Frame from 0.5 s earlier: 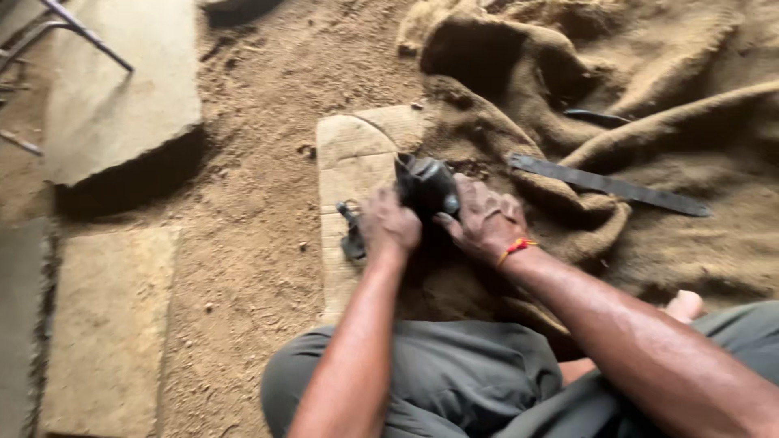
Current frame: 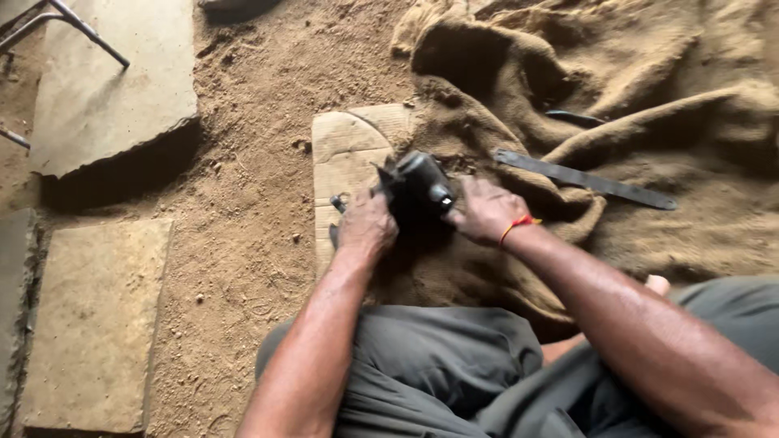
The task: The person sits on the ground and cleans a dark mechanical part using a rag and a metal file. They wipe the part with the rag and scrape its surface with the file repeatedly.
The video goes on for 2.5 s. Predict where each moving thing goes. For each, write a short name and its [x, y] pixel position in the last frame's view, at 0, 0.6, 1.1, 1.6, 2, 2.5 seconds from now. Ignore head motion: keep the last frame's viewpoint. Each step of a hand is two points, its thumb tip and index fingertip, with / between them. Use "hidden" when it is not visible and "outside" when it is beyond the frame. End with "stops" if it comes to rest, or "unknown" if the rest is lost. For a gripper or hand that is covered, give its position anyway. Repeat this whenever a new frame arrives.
dark rag: [392, 191] [408, 142] [473, 215] [500, 252] [505, 208] [404, 157]
dark mechanical part with lever: [421, 186] [423, 189] [423, 189] [423, 189] [417, 175] [392, 172]
left hand: [383, 214]/[381, 197] [381, 182]/[379, 148] [461, 230]/[462, 205] [453, 192]/[492, 209] [425, 197]/[396, 174] [424, 202]/[392, 167]
right hand: [445, 217]/[461, 180] [556, 163]/[561, 136] [517, 175]/[519, 157] [478, 221]/[470, 203] [495, 171]/[485, 155] [416, 170]/[410, 144]

